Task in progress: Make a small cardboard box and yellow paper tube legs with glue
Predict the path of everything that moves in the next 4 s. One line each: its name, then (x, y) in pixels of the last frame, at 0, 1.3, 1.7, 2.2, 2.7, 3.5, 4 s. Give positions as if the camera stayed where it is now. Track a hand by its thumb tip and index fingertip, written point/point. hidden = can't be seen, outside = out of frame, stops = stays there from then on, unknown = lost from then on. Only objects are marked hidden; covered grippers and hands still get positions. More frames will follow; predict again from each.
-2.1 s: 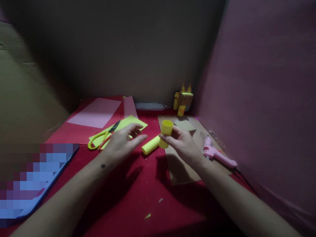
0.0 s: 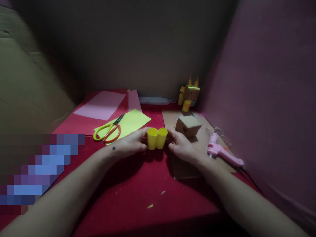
small cardboard box: (188, 126) (188, 126) (188, 126) (188, 126) (185, 126) (182, 126) (179, 126)
left hand: (148, 149)/(159, 137) (151, 149)/(152, 140) (147, 150)/(151, 141) (152, 149)/(153, 145) (150, 149)/(152, 141) stops
right hand: (169, 146)/(156, 134) (157, 145)/(156, 136) (157, 147)/(155, 136) (166, 148)/(155, 135) (185, 125)/(191, 112) (181, 130)/(188, 114) (177, 133)/(186, 114)

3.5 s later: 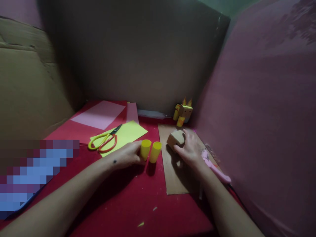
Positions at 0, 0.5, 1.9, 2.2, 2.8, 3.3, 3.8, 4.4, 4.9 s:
yellow paper tube: (155, 152) (155, 152) (155, 152) (155, 152) (155, 152) (157, 147) (162, 135) (168, 124) (164, 125)
yellow paper tube: (145, 150) (145, 150) (145, 150) (145, 150) (145, 148) (145, 146) (151, 139) (149, 140) (149, 140)
left hand: (147, 163)/(149, 154) (146, 163)/(149, 153) (151, 165)/(149, 175) (130, 154)/(136, 141) unknown
right hand: (175, 145)/(182, 130) (172, 147)/(180, 130) (175, 180)/(164, 179) (178, 143)/(182, 129) (173, 153)/(171, 134) (156, 154)/(153, 147) unknown

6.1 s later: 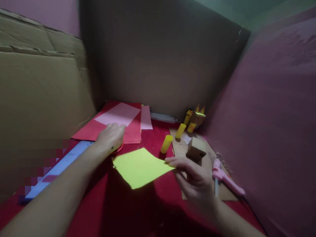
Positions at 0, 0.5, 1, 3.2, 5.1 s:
yellow paper sheet: (142, 167) (167, 166) (151, 143) (161, 118) (146, 117)
cardboard animal figure with yellow legs: (195, 118) (195, 118) (195, 118) (197, 136) (203, 117)
right hand: (175, 170)/(169, 167) (193, 138)/(195, 141) (189, 133)/(191, 136) (207, 141)/(200, 129) (204, 118)/(208, 115)

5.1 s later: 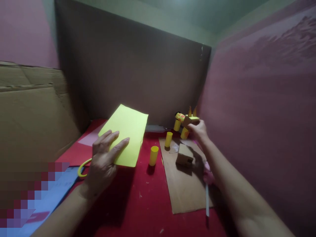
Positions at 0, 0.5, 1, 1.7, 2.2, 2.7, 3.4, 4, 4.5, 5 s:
scissors with yellow and red handles: (87, 167) (87, 167) (87, 167) (87, 167) (87, 167) (87, 167) (93, 186) (102, 215) (80, 217) (111, 222)
yellow paper sheet: (124, 134) (128, 138) (129, 137) (156, 172) outside (151, 230) (154, 204) (148, 211) (162, 175) (170, 146)
cardboard animal figure with yellow legs: (187, 123) (180, 123) (178, 123) (181, 133) stops
left hand: (117, 151)/(129, 140) (117, 152)/(132, 140) (122, 153)/(131, 140) (130, 151)/(137, 144) (143, 207)/(148, 209) (133, 159)/(133, 164) unknown
right hand: (187, 124)/(191, 120) (179, 124)/(183, 122) (181, 119)/(182, 119) (166, 157)/(161, 151) (178, 204)/(162, 189) (169, 193)/(162, 190) (176, 223)/(173, 191) outside/(173, 208) (166, 185)/(162, 172) (174, 155)/(170, 144)

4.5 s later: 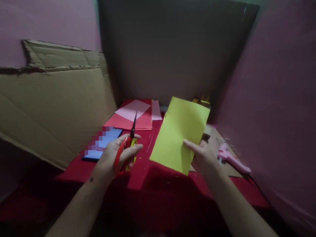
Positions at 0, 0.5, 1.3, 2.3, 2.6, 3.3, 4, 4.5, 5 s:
scissors with yellow and red handles: (130, 144) (145, 153) (149, 152) (150, 152) (150, 152) (150, 151) stops
yellow paper sheet: (180, 135) (189, 116) (185, 120) (180, 124) (180, 124) (177, 127) (176, 130) (174, 132) (173, 135)
left hand: (144, 144)/(141, 140) (145, 153)/(147, 157) (147, 157)/(148, 158) (147, 157)/(148, 153) (148, 156)/(147, 154) (149, 155)/(148, 152) (151, 153)/(150, 151) (154, 152)/(152, 148) (154, 151)/(152, 150)
right hand: (184, 141)/(180, 135) (192, 122)/(189, 115) (185, 127)/(185, 119) (182, 132)/(181, 124) (181, 132)/(180, 122) (179, 136)/(179, 127) (177, 138)/(175, 129) (175, 141)/(173, 130) (174, 143)/(173, 130)

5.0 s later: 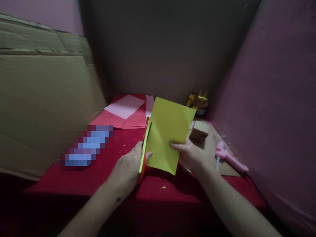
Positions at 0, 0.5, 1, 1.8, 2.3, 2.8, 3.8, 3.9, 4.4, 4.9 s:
scissors with yellow and red handles: (145, 153) (146, 150) (145, 148) (144, 136) (144, 133) (142, 132) (117, 150) (111, 148) (124, 149) (135, 135)
yellow paper sheet: (169, 135) (168, 137) (166, 138) (163, 141) (162, 143) (159, 146) (163, 143) (164, 142) (168, 137) (168, 139)
thin yellow paper strip: (144, 147) (144, 149) (143, 152) (142, 155) (142, 158) (140, 162) (119, 193) (119, 193) hidden hidden
left hand: (148, 153)/(146, 151) (148, 151)/(146, 152) (147, 151)/(144, 153) (147, 147)/(143, 147) (146, 145)/(142, 146) (146, 143)/(142, 147) (108, 158)/(116, 140) (102, 158)/(112, 140) (126, 151)/(123, 146) (137, 140)/(140, 128)
right hand: (171, 145)/(170, 129) (170, 146)/(171, 125) (168, 147)/(168, 129) (166, 151)/(162, 141) (165, 152)/(161, 141) (163, 154)/(158, 142) (167, 151)/(164, 133) (168, 149)/(166, 131) (173, 144)/(169, 129) (176, 140)/(169, 134)

